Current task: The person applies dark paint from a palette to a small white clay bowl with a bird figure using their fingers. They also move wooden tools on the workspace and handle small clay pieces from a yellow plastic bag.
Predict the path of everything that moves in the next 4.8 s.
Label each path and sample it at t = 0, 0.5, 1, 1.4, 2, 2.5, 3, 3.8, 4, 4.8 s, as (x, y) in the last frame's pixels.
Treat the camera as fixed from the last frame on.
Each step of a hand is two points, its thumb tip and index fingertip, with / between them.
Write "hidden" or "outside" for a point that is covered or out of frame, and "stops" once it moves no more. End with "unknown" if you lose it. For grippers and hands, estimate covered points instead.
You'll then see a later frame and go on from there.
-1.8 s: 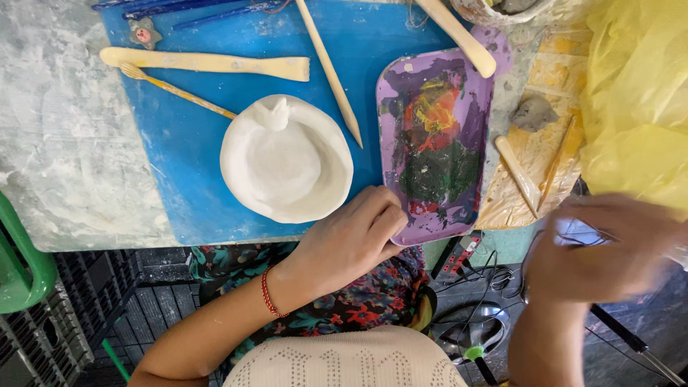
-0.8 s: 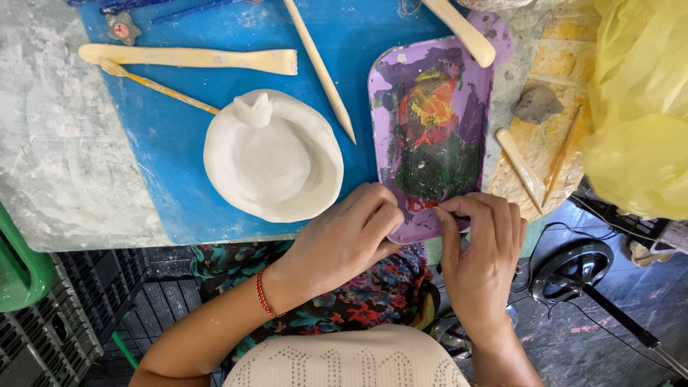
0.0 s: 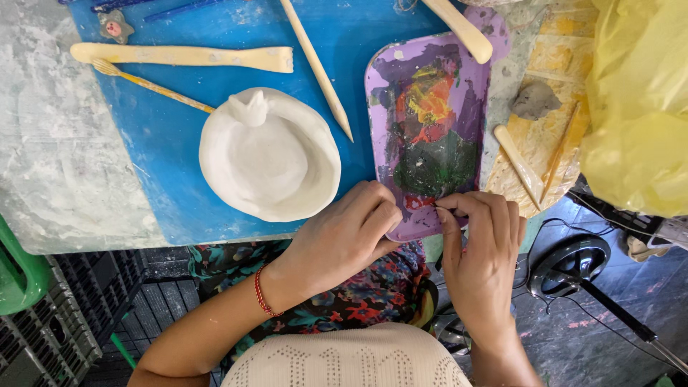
right hand: (441, 213)/(449, 200) (446, 217)/(451, 208) (447, 219)/(460, 212) (438, 212)/(444, 204) (686, 183)/(680, 168) (682, 159)/(670, 146) (441, 220)/(465, 200) (443, 217)/(458, 201) (440, 215)/(456, 202) (442, 215)/(454, 206)

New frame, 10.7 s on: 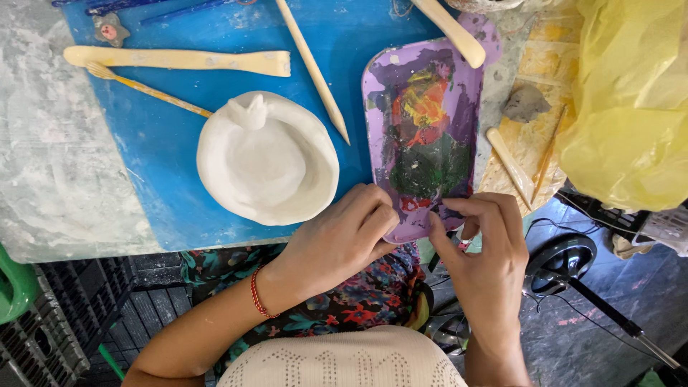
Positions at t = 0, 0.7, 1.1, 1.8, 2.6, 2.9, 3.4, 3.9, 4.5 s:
right hand: (434, 219)/(452, 203) (436, 217)/(452, 202) (436, 218)/(453, 202) (441, 225)/(452, 204) (448, 235)/(453, 222) (445, 232)/(458, 218) (445, 228)/(460, 221) (446, 223)/(464, 220) (444, 222)/(462, 220)

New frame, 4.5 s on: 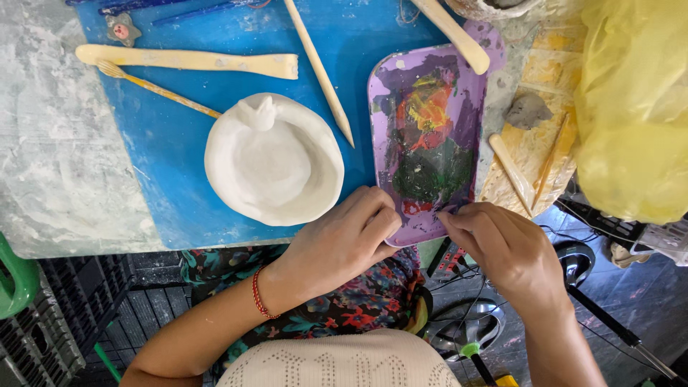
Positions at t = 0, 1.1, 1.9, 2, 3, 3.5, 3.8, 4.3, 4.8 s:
left hand: (390, 252)/(389, 226) (390, 253)/(387, 228) (388, 253)/(386, 225) (389, 252)/(386, 227) (400, 258)/(388, 229) (412, 248)/(412, 230) (421, 249)/(405, 230) (416, 248)/(397, 230) (433, 243)/(431, 223)
right hand: (447, 226)/(464, 224) (449, 214)/(467, 210) (454, 211)/(474, 206) (456, 209)/(474, 204) (483, 212)/(496, 207) (483, 219)/(485, 212) (456, 227)/(468, 214) (448, 218)/(462, 201) (454, 225)/(481, 203)

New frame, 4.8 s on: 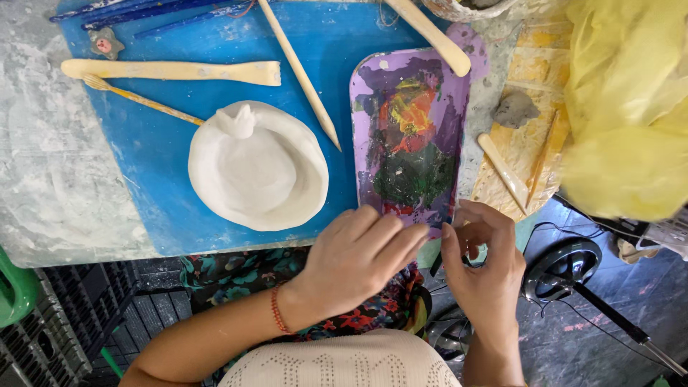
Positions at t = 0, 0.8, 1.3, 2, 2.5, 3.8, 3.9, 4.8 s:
purple paint palette tray: (409, 146) (400, 146) (399, 146) (398, 146) (397, 145) (392, 149) (394, 149) (388, 152)
left hand: (422, 245)/(419, 225) (432, 224)/(448, 201) (433, 223)/(449, 203) (438, 226)/(448, 200) (437, 226)/(441, 200) (434, 227)/(443, 207) (431, 224)/(446, 203) (428, 217)/(433, 207)

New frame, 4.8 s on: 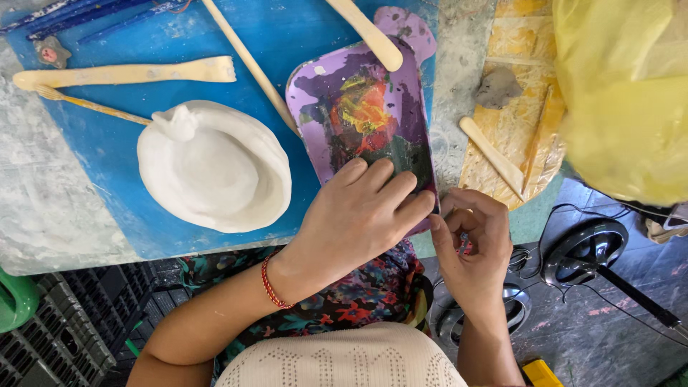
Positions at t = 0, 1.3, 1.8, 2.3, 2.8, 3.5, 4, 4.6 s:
purple paint palette tray: (367, 142) (365, 143) (363, 143) (361, 143) (359, 145) (359, 146) (361, 150) (356, 153)
left hand: (409, 210)/(413, 200) (413, 214)/(410, 207) (403, 217)/(402, 213) (411, 219)/(410, 211) (409, 222)/(412, 213) (411, 226)/(418, 217) (392, 214)/(405, 194) (368, 215)/(378, 184)
right hand: (433, 219)/(460, 194) (433, 221)/(461, 196) (425, 233)/(440, 201) (425, 234)/(439, 200) (423, 232)/(439, 200) (426, 233)/(438, 200) (425, 235)/(441, 202) (434, 222)/(419, 196)

